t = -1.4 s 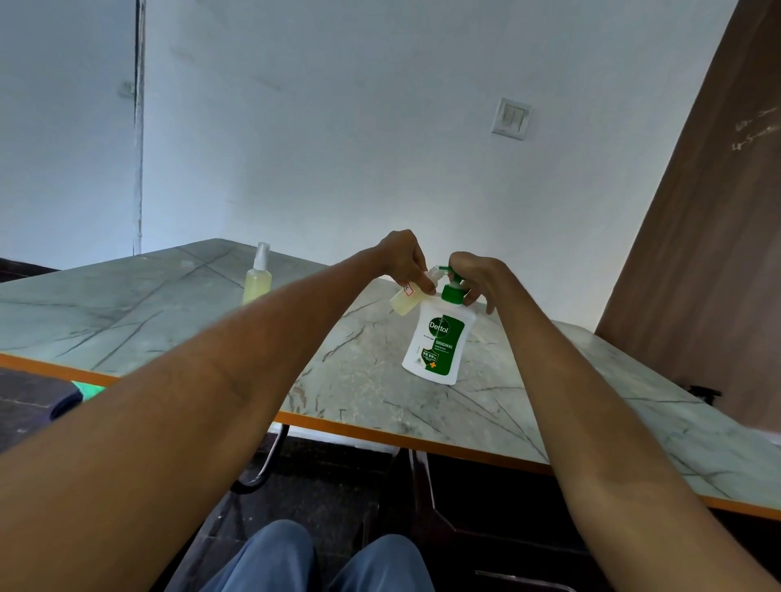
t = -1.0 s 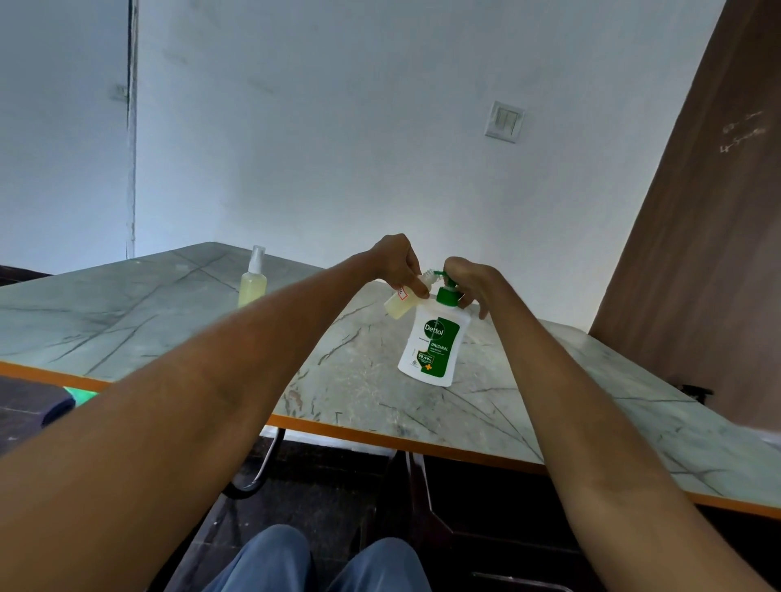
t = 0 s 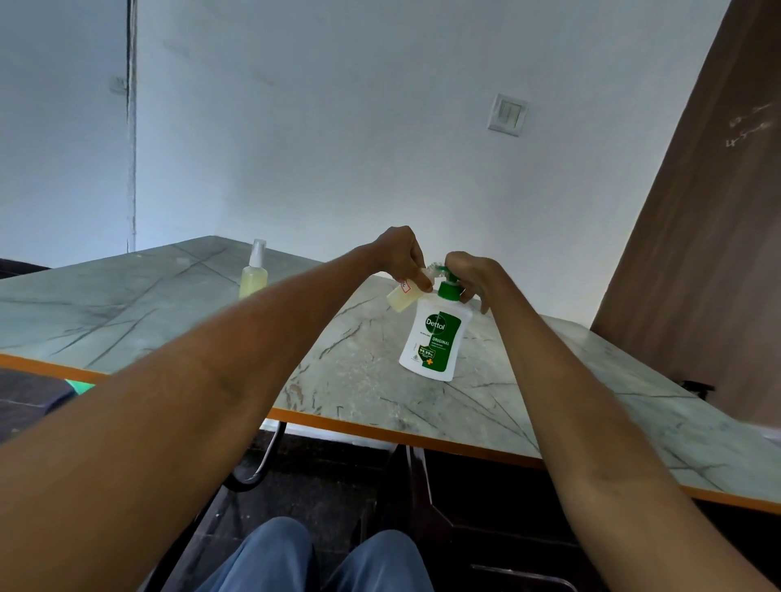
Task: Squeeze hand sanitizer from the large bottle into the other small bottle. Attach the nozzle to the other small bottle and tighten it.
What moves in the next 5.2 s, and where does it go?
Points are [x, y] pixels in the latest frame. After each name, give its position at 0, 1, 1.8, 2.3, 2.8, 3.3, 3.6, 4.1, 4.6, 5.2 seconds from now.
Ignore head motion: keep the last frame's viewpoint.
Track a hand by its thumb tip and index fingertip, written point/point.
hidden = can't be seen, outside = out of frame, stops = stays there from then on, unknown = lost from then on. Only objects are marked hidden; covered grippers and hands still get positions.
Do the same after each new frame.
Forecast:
small clear bottle with yellow liquid: [408, 292] [372, 339] [377, 340] [377, 342] [338, 328] [330, 322] stops
blue spray nozzle with dip tube: hidden hidden [559, 401] [569, 344] [422, 216] [374, 251] [351, 266] [335, 286] stops
left hand: [433, 288]/[421, 277] [381, 336]/[369, 333] [392, 345]/[369, 330] [392, 348]/[372, 336] [353, 331]/[335, 327] [342, 325]/[324, 317] [341, 326]/[323, 323] [341, 327]/[320, 327] stops
right hand: [456, 269]/[450, 283] [484, 307]/[485, 305] [552, 396]/[556, 401] [566, 341]/[574, 336] [405, 228]/[407, 213] [364, 262]/[362, 255] [352, 284]/[342, 270] [338, 296]/[329, 285] [338, 296]/[328, 284] [324, 288]/[329, 275]

